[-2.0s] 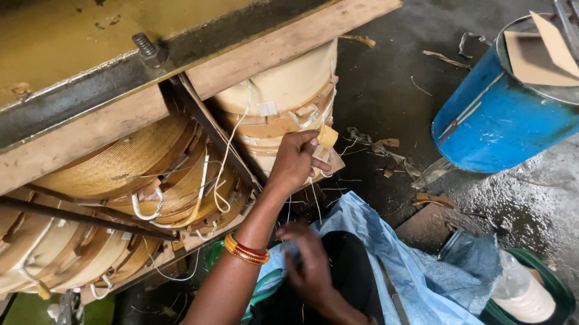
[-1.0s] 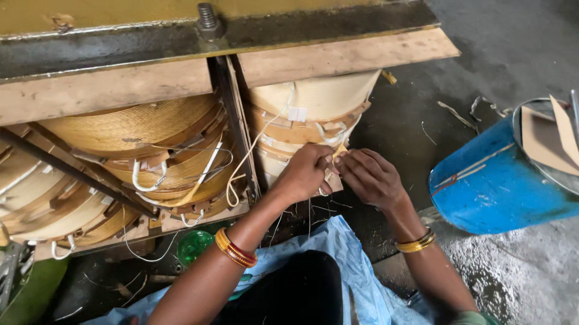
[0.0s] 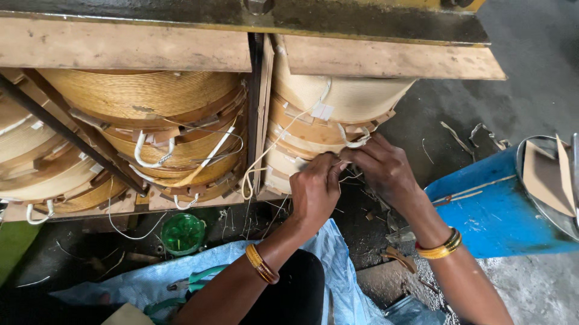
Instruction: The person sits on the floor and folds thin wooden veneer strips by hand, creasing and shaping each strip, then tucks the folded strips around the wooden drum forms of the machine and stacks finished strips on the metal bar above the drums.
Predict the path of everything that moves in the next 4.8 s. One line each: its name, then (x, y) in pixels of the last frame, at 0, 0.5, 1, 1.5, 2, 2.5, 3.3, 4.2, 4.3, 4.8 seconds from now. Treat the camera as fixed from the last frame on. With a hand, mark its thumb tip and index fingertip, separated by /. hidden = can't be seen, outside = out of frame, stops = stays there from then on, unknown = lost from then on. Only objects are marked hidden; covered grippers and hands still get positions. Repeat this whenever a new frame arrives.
left hand: (340, 163)/(335, 166) (333, 164)/(331, 161) (340, 166)/(331, 161) (333, 157)/(333, 162) (336, 167)/(335, 162) (333, 165)/(337, 158) (333, 168)/(339, 150) (330, 167)/(335, 160) (329, 170)/(336, 161) (325, 171)/(339, 156)
right hand: (355, 163)/(346, 152) (347, 166)/(344, 159) (348, 173)/(337, 158) (356, 176)/(353, 167) (350, 169)/(349, 161) (367, 175)/(375, 168) (341, 155)/(356, 155) (337, 191)/(353, 174) (325, 190)/(348, 171) (337, 180)/(343, 166)

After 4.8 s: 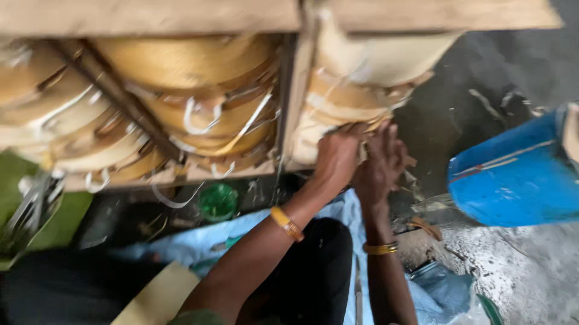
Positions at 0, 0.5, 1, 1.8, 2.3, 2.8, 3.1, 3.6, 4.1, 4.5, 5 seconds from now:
large tan paper sheet: (158, 296) (158, 296) outside (164, 310) (175, 320) (183, 303) stops
folded tan paper strip: hidden hidden hidden hidden (277, 275) (307, 284) (312, 285) (325, 287) (331, 286) (327, 291) (323, 288)
left hand: (354, 138)/(368, 122) (130, 258)/(134, 242) (144, 317)/(136, 301) (222, 269)/(219, 268) (222, 262)/(223, 261) (280, 252)/(296, 257) (301, 271)/(305, 265) (313, 267)/(315, 260) (315, 264)/(317, 259) (300, 271)/(308, 276) (303, 283)/(307, 260)
right hand: (365, 146)/(371, 132) (249, 237)/(248, 226) (187, 266)/(182, 258) (277, 250)/(276, 245) (310, 261)/(308, 258) (338, 272)/(335, 268) (344, 277)/(365, 255) (350, 286)/(351, 274) (351, 294)/(353, 280) (352, 297)/(345, 290) (342, 299)/(353, 278)

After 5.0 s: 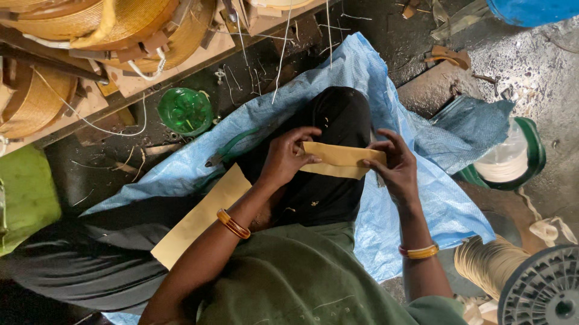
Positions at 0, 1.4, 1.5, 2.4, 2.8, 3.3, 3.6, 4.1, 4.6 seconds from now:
folded tan paper strip: (342, 159) (350, 153) (367, 148) (124, 194) (112, 199) (124, 192) (116, 199) (132, 199) (140, 162)
left hand: (318, 161)/(317, 136) (325, 164)/(324, 158) (323, 165)/(323, 158) (124, 237)/(122, 213) (97, 197)/(95, 191) (84, 168)/(85, 153) (75, 170)/(74, 154) (93, 173)/(96, 160) (34, 140)/outside
right hand: (364, 163)/(373, 139) (378, 133)/(377, 112) (314, 138)/(315, 112) (179, 137)/(173, 104) (179, 131)/(152, 111) (161, 140)/(120, 112) (133, 183)/(75, 182) (130, 155)/(97, 157) (118, 136)/(124, 141)

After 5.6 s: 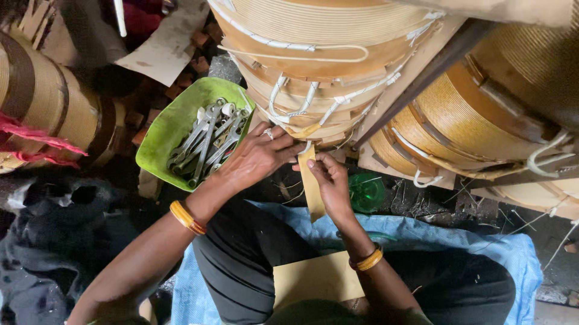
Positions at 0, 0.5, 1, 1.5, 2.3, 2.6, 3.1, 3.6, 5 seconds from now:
folded tan paper strip: (311, 183) (292, 178) (307, 168) (308, 161) (314, 156) (312, 154) (314, 147) (324, 171) (299, 122)
left hand: (286, 163)/(305, 146) (291, 151)/(289, 137) (294, 147)/(292, 141) (298, 142)/(293, 137) (303, 178)/(311, 154) (309, 173)/(311, 156) (311, 154)/(307, 149) (306, 156)/(305, 150) (316, 146)/(307, 142)
right hand: (309, 161)/(303, 161) (301, 152)/(297, 142) (303, 163)/(298, 156) (305, 152)/(298, 154) (317, 157)/(310, 150) (316, 156)/(312, 153) (317, 151)/(312, 147) (317, 155)/(312, 146) (313, 155)/(304, 145)

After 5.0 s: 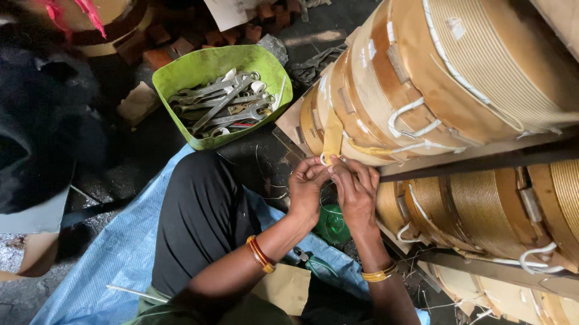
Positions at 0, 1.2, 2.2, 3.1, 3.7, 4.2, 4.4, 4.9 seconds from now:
folded tan paper strip: (333, 140) (321, 179) (321, 155) (337, 157) (310, 184) (325, 154) (326, 159) (316, 163)
left hand: (332, 167)/(325, 159) (328, 177)/(318, 177) (326, 157)/(324, 155) (318, 173)/(323, 154) (317, 175)/(302, 175) (322, 159)/(325, 156) (320, 160)/(321, 156) (313, 164)/(323, 163)
right hand: (332, 173)/(333, 161) (338, 170)/(332, 163) (333, 166)/(336, 164) (324, 167)/(326, 162) (328, 185)/(329, 163) (323, 170)/(319, 176) (327, 169)/(336, 170) (309, 168)/(314, 166)

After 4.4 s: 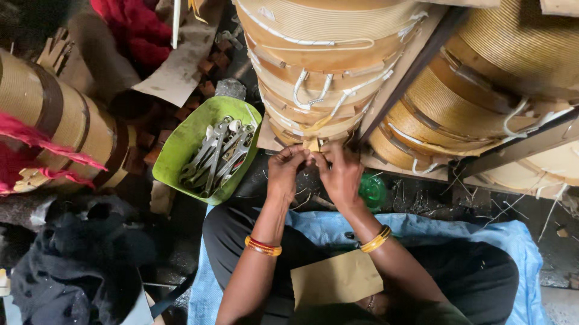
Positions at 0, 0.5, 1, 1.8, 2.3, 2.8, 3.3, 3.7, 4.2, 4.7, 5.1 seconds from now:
folded tan paper strip: (311, 145) (306, 154) (301, 162) (306, 156) (310, 151) (313, 149) (317, 146) stops
left hand: (308, 148)/(308, 145) (302, 157)/(310, 150) (301, 154)/(302, 145) (303, 150)/(299, 151) (305, 145)/(309, 144) (303, 144)/(310, 141) (310, 143)/(313, 142) (314, 140)/(318, 141) (316, 146)/(319, 138) (320, 146)/(319, 144) (322, 151)/(316, 141)
right hand: (317, 152)/(325, 148) (303, 161)/(308, 156) (302, 154)/(293, 155) (309, 162)/(315, 159) (331, 180)/(341, 162) (349, 201)/(363, 183) (361, 204)/(367, 182) (310, 150)/(327, 135) (321, 142)/(323, 135) (325, 176)/(323, 163) (333, 174)/(323, 162)

